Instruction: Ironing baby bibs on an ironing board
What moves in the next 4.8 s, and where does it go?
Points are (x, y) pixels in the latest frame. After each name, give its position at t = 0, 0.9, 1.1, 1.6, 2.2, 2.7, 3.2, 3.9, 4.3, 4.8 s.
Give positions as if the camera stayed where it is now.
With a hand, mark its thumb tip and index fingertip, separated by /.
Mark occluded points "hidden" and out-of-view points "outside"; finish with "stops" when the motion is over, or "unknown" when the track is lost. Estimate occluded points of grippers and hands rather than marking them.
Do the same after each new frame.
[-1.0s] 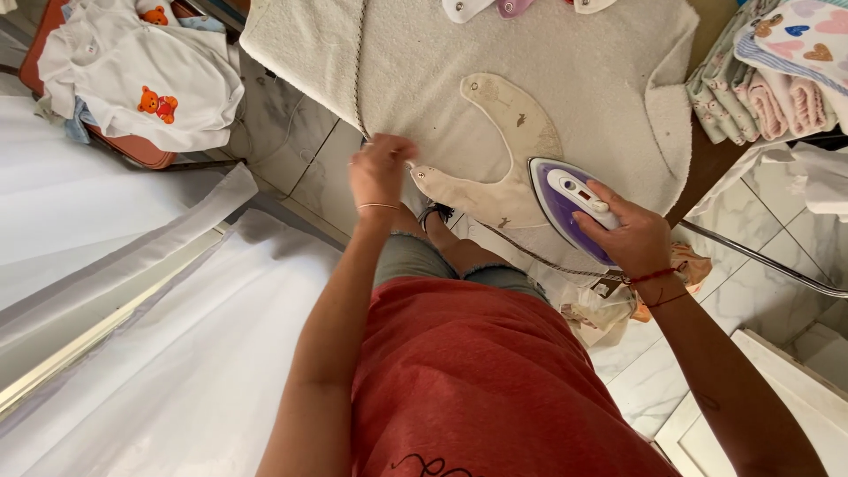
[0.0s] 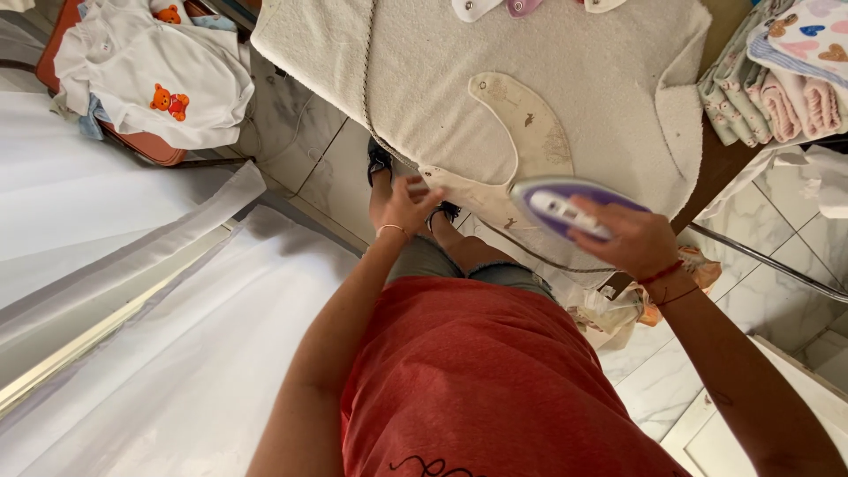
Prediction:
purple and white steam iron: (578, 216) (562, 214) (570, 215) (567, 211) (495, 209) (651, 214) (657, 214) (571, 123) (436, 153) (463, 162)
cream baby bib with small animal prints: (530, 174) (531, 172) (533, 171) (522, 172) (542, 167) (547, 175) (544, 128) (501, 119) (488, 115) (488, 115)
left hand: (443, 192)/(425, 185) (465, 200)/(451, 203) (445, 226)/(439, 216) (446, 211)/(442, 214) (378, 149)/(382, 140) (505, 101)/(493, 61) (507, 40)/outside (410, 146)/(397, 161) (360, 102)/(363, 107) (336, 128)/(341, 128)
right hand: (575, 231)/(576, 202) (563, 229)/(567, 197) (578, 229)/(577, 202) (572, 227)/(578, 190) (488, 232)/(479, 206) (655, 207)/(675, 189) (661, 207)/(684, 187) (564, 163)/(546, 131) (433, 178)/(425, 138) (465, 182)/(454, 148)

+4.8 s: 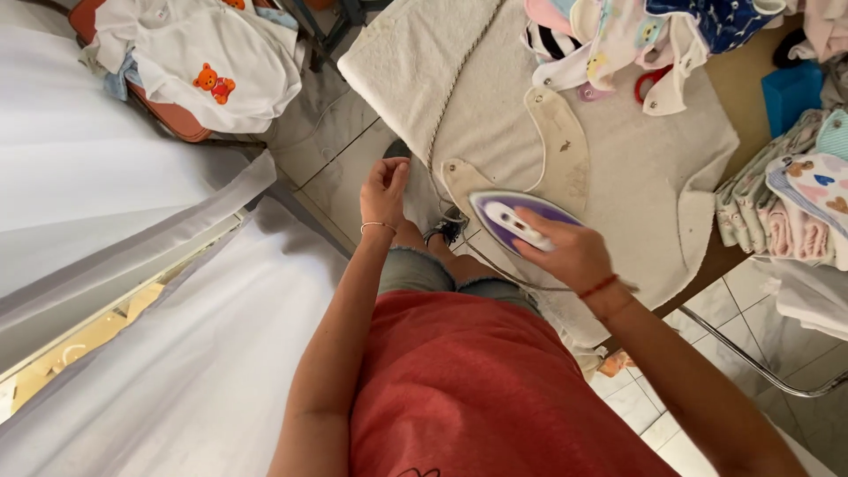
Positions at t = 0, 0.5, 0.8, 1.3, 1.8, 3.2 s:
purple and white steam iron: (522, 225) (557, 231) (492, 207) (599, 205) (611, 187) (683, 272)
cream baby bib with small animal prints: (559, 188) (559, 188) (559, 188) (559, 188) (559, 188) (579, 206)
left hand: (404, 165)/(406, 165) (397, 171)/(400, 167) (398, 176)/(401, 171) (396, 172)/(400, 167) (413, 162)/(415, 157) (541, 197)/(527, 184)
right hand: (519, 242)/(517, 211) (554, 251)/(549, 222) (488, 226)/(483, 193) (591, 212)/(608, 180) (602, 188)/(627, 161) (683, 264)/(723, 268)

